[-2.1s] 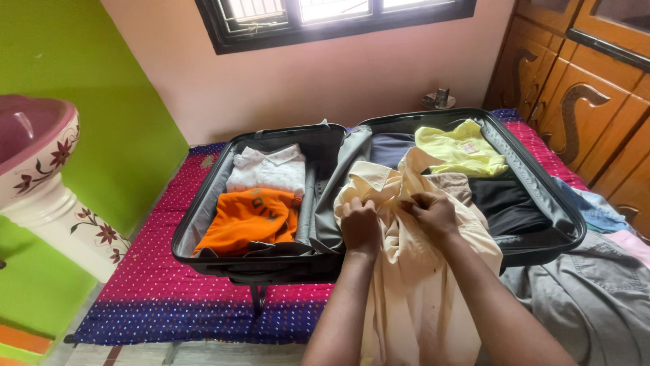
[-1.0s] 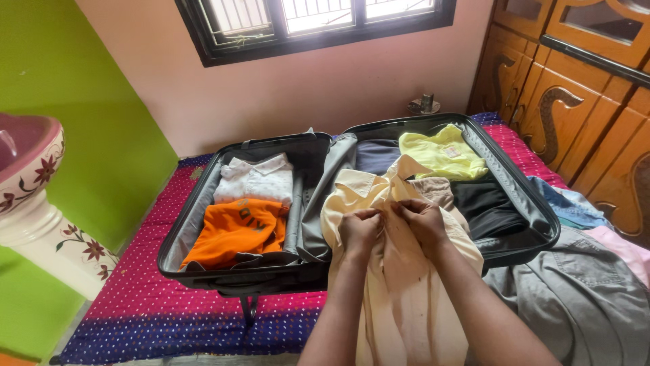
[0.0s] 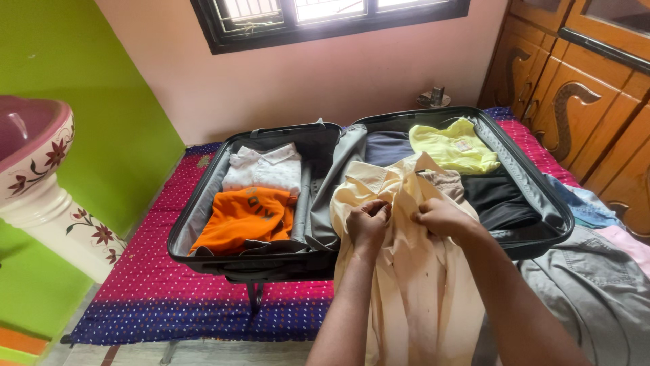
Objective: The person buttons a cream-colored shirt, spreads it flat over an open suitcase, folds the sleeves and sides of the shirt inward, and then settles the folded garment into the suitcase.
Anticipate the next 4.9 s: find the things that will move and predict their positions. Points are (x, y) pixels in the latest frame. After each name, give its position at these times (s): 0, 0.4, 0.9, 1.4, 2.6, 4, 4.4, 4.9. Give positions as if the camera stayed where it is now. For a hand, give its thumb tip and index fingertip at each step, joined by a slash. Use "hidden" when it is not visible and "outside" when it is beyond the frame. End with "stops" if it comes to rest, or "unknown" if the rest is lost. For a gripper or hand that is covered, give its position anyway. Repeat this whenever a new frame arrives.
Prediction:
right hand: (416, 216)/(417, 223) (400, 200)/(398, 205) (397, 204)/(398, 198) (397, 202)/(405, 193) (405, 204)/(407, 195) (396, 211)/(403, 199) (395, 210)/(398, 202) (397, 210)/(397, 205)

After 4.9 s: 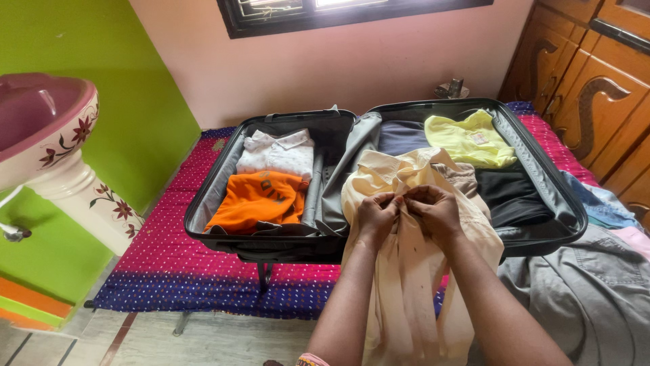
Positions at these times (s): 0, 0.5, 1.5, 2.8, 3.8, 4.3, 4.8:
left hand: (400, 198)/(399, 194) (394, 203)/(397, 197) (391, 199)/(390, 196) (395, 197)/(392, 198) (387, 195)/(396, 194) (392, 219)/(385, 208) (405, 217)/(400, 213)
right hand: (407, 199)/(407, 194) (407, 199)/(406, 195) (403, 199)/(401, 196) (404, 199)/(403, 194) (398, 198)/(398, 195) (426, 181)/(428, 182) (421, 180)/(423, 182)

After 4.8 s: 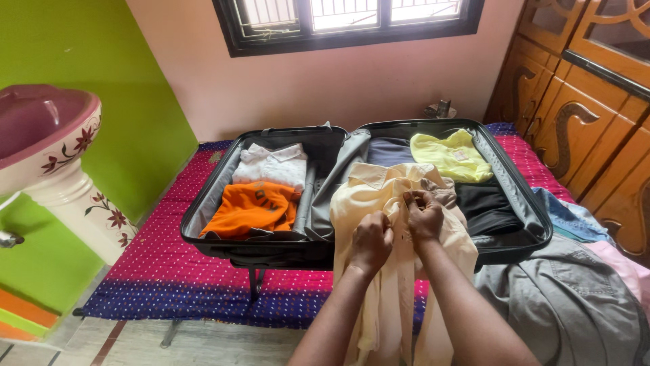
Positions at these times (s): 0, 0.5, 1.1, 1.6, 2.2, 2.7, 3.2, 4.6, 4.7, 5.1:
left hand: (390, 226)/(386, 223) (383, 225)/(380, 222) (391, 213)/(381, 214) (388, 215)/(386, 215) (385, 218)/(385, 218) (389, 218)/(388, 219) (389, 219)/(386, 221) (391, 220)/(387, 223) (388, 219)/(385, 223) (385, 220)/(382, 223)
right hand: (405, 193)/(408, 195) (403, 215)/(418, 222) (416, 202)/(411, 209) (407, 208)/(406, 203) (396, 217)/(400, 209) (395, 221)/(394, 212) (401, 222)/(399, 212) (394, 225)/(394, 220) stops

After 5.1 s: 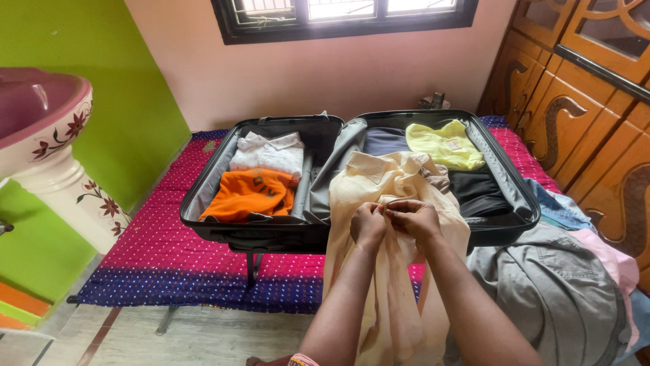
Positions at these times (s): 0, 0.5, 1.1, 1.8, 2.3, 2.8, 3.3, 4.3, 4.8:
cream-colored button-up shirt: (396, 254) (393, 254) (393, 254) (395, 252) (396, 253) (390, 248) (389, 250) (379, 249) (390, 250)
left hand: (381, 206)/(378, 209) (380, 205)/(364, 198) (380, 205)/(363, 200) (385, 184)/(373, 176) (370, 194)/(374, 198) (366, 202)/(365, 189) (353, 171)/(348, 178) (342, 154)/(342, 154) (372, 183)/(367, 183)
right hand: (389, 211)/(388, 206) (390, 207)/(389, 202) (390, 209)/(395, 202) (392, 192)/(393, 195) (413, 164)/(405, 170) (424, 171)/(421, 170) (407, 188)/(411, 181) (384, 217)/(387, 219) (400, 182)/(406, 171)

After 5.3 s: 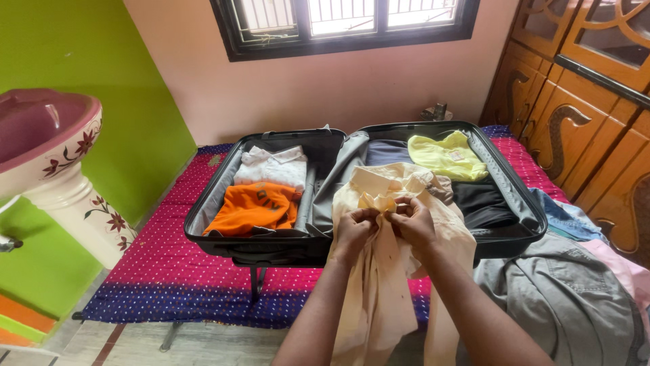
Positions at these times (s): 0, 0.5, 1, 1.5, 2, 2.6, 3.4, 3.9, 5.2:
left hand: (375, 218)/(380, 214) (370, 215)/(366, 214) (369, 219)/(369, 211) (367, 218)/(355, 211) (368, 219)/(357, 212) (368, 217)/(355, 210) (373, 217)/(348, 207) (367, 215)/(349, 209) (368, 219)/(361, 206)
right hand: (388, 211)/(393, 201) (383, 212)/(396, 202) (376, 221)/(388, 208) (381, 222)/(382, 206) (377, 221)/(381, 208) (374, 224)/(382, 206) (377, 223)/(391, 195) (375, 223)/(386, 201) (379, 220)/(388, 206)

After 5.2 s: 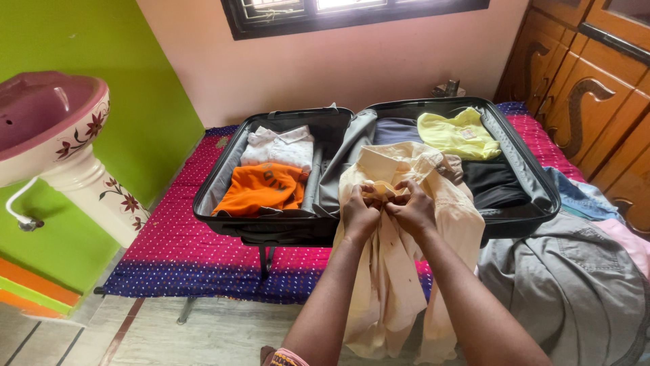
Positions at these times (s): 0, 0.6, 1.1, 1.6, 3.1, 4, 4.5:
left hand: (376, 203)/(369, 190) (374, 204)/(367, 195) (378, 206)/(380, 198) (380, 207)/(381, 199) (378, 204)/(379, 199) (384, 205)/(381, 201) (375, 200)/(358, 184)

